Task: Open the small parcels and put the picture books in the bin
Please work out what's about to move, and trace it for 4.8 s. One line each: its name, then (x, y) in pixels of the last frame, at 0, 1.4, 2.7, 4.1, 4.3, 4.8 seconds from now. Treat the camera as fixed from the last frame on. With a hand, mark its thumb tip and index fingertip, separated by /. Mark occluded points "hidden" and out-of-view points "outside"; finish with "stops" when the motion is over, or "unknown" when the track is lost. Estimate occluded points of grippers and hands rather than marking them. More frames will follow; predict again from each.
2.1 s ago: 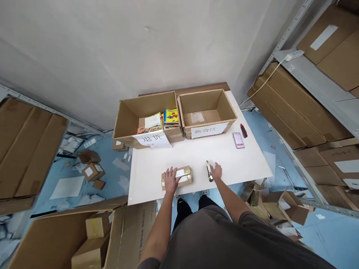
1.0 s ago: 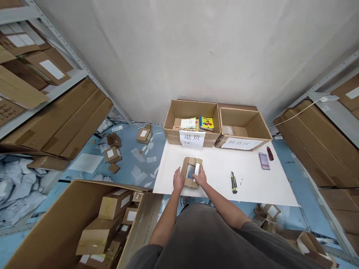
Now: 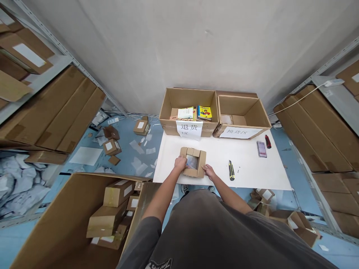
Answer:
small cardboard parcel with white label: (192, 162) (191, 163) (186, 167) (183, 166) (179, 169) (183, 164)
yellow and blue picture book: (192, 162) (190, 164) hidden (183, 159) (190, 156) (217, 157)
clear plastic wrap: hidden (190, 163) hidden (184, 163) (191, 159) (220, 164)
left hand: (189, 167)/(186, 163) (190, 178)/(187, 176) (183, 181)/(180, 180) (180, 180)/(177, 179) (180, 178)/(176, 166) (214, 163)/(213, 156)
right hand: (201, 166)/(204, 167) (193, 157)/(189, 148) unknown

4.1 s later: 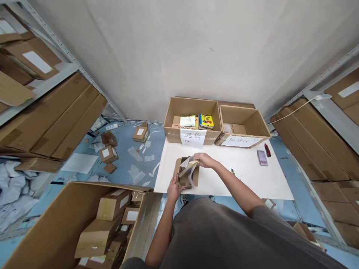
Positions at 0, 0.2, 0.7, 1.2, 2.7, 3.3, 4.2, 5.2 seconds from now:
yellow and blue picture book: (188, 167) (195, 164) (217, 166) (204, 171) (205, 175) (215, 159) (215, 156) (219, 155)
clear plastic wrap: (190, 171) (197, 167) (224, 173) (208, 173) (227, 171) stops
left hand: (184, 189)/(181, 188) (185, 188)/(180, 174) (219, 172)/(218, 165) (208, 176)/(205, 172) (205, 177)/(204, 175) (216, 161)/(211, 157) (227, 169)/(219, 153) (228, 166)/(222, 151)
right hand: (195, 165)/(193, 164) (203, 161)/(203, 161) (225, 159)/(223, 151) (210, 177)/(211, 172) (214, 175)/(214, 172) (235, 168)/(230, 159) (240, 166)/(236, 158) (245, 166)/(241, 158)

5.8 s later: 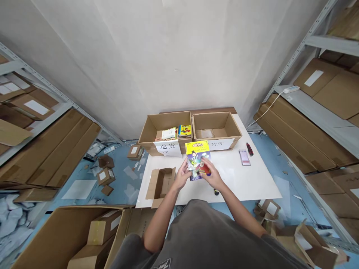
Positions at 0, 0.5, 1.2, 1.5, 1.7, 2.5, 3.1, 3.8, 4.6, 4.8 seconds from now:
small cardboard parcel with white label: (162, 185) (162, 185) (162, 185) (162, 185) (162, 185) (162, 185) (162, 185) (162, 185) (169, 187) (167, 186)
yellow and blue picture book: (199, 160) (199, 163) (177, 136) (173, 132) (169, 134) stops
clear plastic wrap: (210, 178) (210, 178) (210, 178) (210, 178) (210, 178) (210, 178) (215, 186) (182, 185) (167, 188) (165, 189)
left hand: (195, 172)/(189, 156) (192, 171)/(186, 156) (158, 136)/(159, 127) (157, 128)/(154, 124) (154, 130)/(155, 127) (205, 177)/(201, 169) (206, 186)/(207, 186) (183, 194)/(185, 190) (161, 204)/(160, 202) (160, 203)/(159, 202)
right hand: (201, 172)/(202, 159) (211, 164)/(208, 156) (175, 130)/(175, 125) (175, 124)/(177, 121) (178, 125)/(179, 124) (224, 176)/(223, 172) (226, 190)/(225, 190) (182, 184)/(183, 181) (165, 194)/(166, 188) (166, 198)/(167, 187)

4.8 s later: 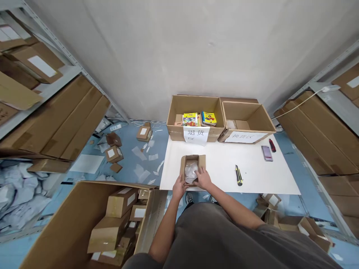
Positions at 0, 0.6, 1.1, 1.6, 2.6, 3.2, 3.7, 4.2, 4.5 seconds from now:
small cardboard parcel with white label: (192, 170) (209, 161) (295, 185) outside hidden hidden hidden hidden hidden
clear plastic wrap: (191, 173) (209, 163) (294, 188) outside hidden hidden hidden hidden hidden
left hand: (187, 186)/(186, 185) (205, 178)/(205, 179) (287, 201)/(287, 200) outside (325, 205)/(333, 199) (276, 163)/(277, 156) (266, 151)/(266, 146) stops
right hand: (194, 182)/(194, 172) (217, 178)/(215, 177) (299, 211)/(296, 207) outside (358, 223)/outside (295, 159)/(297, 154) (271, 147)/(276, 144) (270, 147)/(275, 143) (280, 147)/(283, 142)

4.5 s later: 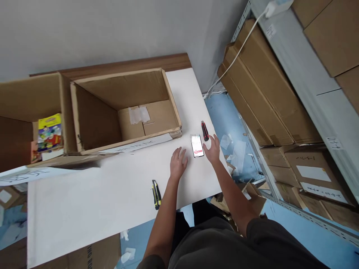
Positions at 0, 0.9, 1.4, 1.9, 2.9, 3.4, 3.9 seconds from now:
small cardboard parcel with shiny tape: hidden hidden (64, 246) (64, 246) (56, 246) (51, 268) outside
left hand: (186, 157)/(186, 149) outside outside outside (74, 252)/(67, 244) outside/(47, 267) outside
right hand: (205, 143)/(209, 135) outside outside outside (71, 247)/(63, 236) (65, 258)/(48, 268) outside

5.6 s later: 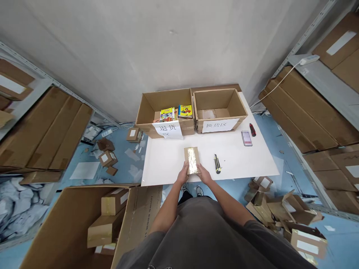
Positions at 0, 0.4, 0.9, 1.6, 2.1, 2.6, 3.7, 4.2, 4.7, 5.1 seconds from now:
black and yellow-green utility knife: (217, 164) (217, 164) (217, 164) (217, 164) (217, 164) (217, 164) (217, 164) (216, 162) (198, 150) (192, 152)
right hand: (198, 175)/(196, 164) (196, 152)/(198, 147) (198, 168)/(198, 157) (199, 159)/(200, 150) (198, 156)/(198, 150) (196, 164)/(196, 152) (215, 165)/(218, 156) (215, 166)/(218, 163) (199, 154)/(199, 145) (194, 159)/(192, 149)

